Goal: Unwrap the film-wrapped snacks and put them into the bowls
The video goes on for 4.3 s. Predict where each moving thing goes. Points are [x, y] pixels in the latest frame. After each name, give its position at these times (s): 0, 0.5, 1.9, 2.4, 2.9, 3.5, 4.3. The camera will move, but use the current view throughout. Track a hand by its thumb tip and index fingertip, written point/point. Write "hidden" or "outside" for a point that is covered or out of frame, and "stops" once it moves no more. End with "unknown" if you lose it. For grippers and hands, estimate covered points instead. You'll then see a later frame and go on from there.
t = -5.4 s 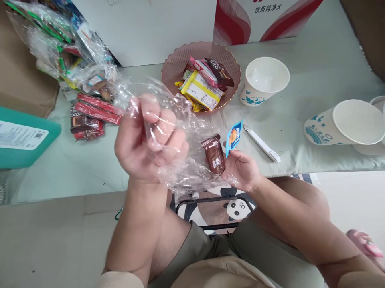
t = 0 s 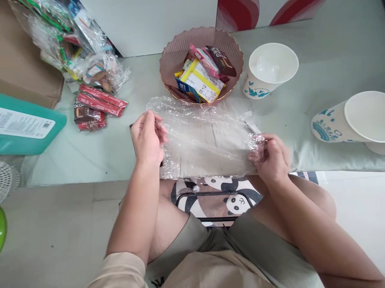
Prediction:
clear plastic film: [208, 140] [215, 146] [219, 132] [213, 126] [222, 117] [215, 113] [205, 120]
left hand: [155, 102]/[159, 121] [183, 142]/[177, 124] [171, 110]/[161, 111] [169, 113]/[168, 117] [185, 130]/[173, 105] [171, 127]/[155, 102] [176, 127]/[163, 108]
right hand: [269, 139]/[253, 141] [268, 136]/[281, 118] [275, 110]/[279, 117] [246, 122]/[267, 91] [246, 127]/[265, 97] [265, 114]/[274, 106] [248, 127]/[253, 130]

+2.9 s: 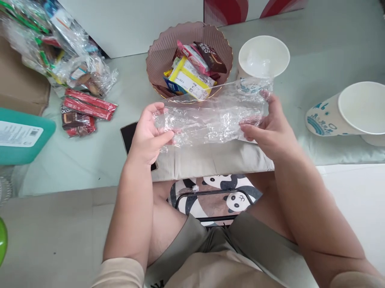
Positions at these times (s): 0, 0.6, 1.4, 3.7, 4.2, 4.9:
clear plastic film: [214, 116] [205, 113] [196, 121] [138, 134] [137, 126] [143, 124]
left hand: [176, 132]/[162, 106] [162, 130]/[142, 105] [166, 130]/[150, 111] unknown
right hand: [239, 126]/[257, 93] [257, 112]/[267, 103] [241, 125]/[246, 129] [226, 147]/[221, 152] [225, 152]/[224, 157] [234, 134]/[236, 154]

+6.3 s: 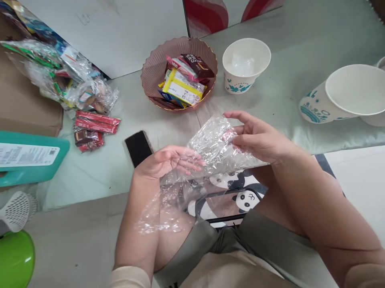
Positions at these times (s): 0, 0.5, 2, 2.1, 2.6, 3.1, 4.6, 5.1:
clear plastic film: [199, 164] [199, 134] [202, 153] [200, 150] [203, 135] [208, 143] [202, 155] [209, 154]
left hand: [176, 154]/[201, 161] [187, 139]/[192, 139] [181, 135]/[177, 133] [178, 132]/[173, 127] [193, 141]/[195, 140] [190, 144]/[195, 134] [206, 158]/[213, 142] [204, 151]/[207, 136]
right hand: [229, 144]/[221, 118] [215, 139]/[223, 105] [209, 151]/[213, 124] [209, 151]/[210, 133] [209, 150]/[213, 147] [218, 142]/[209, 129] [207, 166]/[200, 153] [207, 152]/[211, 143]

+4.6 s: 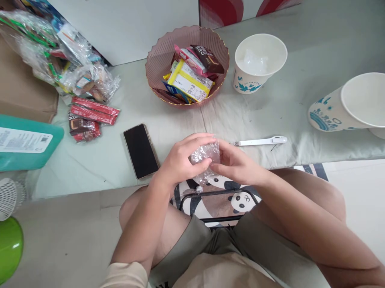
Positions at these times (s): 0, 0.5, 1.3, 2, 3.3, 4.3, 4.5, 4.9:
clear plastic film: [206, 155] [212, 154] [205, 146] [241, 94] hidden hidden hidden hidden
film-wrapped red and green snack bundle: [94, 110] [94, 110] [94, 110] [94, 110] [94, 110] [88, 108] [157, 118] [211, 146]
left hand: [209, 158]/[218, 142] [208, 151]/[211, 135] [200, 153]/[203, 138] [200, 149]/[203, 134] [135, 132]/[139, 131] [52, 142]/[39, 146] [94, 127]/[105, 132] [194, 129]/[196, 119]
right hand: [210, 167]/[204, 153] [211, 152]/[216, 142] [210, 144]/[210, 134] [245, 96]/[241, 92] [216, 27]/[216, 37] [97, 120]/[106, 124] [167, 139]/[158, 144] [221, 165]/[206, 165]

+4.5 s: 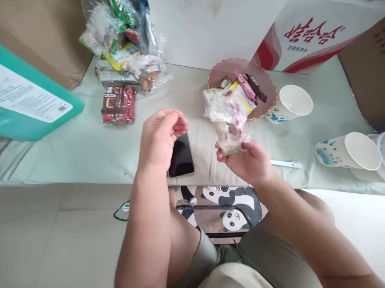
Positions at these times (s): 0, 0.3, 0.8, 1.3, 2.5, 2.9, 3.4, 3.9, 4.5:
white utility knife: [284, 163] [284, 163] [284, 163] [287, 149] [262, 157] [259, 159] [252, 158] [279, 148] [300, 148]
film-wrapped red and green snack bundle: [229, 120] [263, 155] [251, 155] [246, 144] [241, 139] [238, 131] [226, 120] [217, 121] [245, 142]
left hand: [180, 111]/[180, 118] [253, 137]/[250, 130] [257, 149]/[244, 137] [249, 165]/[249, 139] [240, 156]/[244, 143] [240, 149]/[238, 133] [243, 135]/[220, 121] [225, 128]/[213, 120] [248, 154]/[244, 137]
right hand: [235, 139]/[217, 142] [270, 173]/[250, 172] [277, 162]/[267, 161] [285, 156]/[284, 155] [255, 153]/[254, 154] [250, 158]/[252, 159] [246, 163]/[248, 164] [275, 151]/[273, 149] [249, 168]/[248, 164]

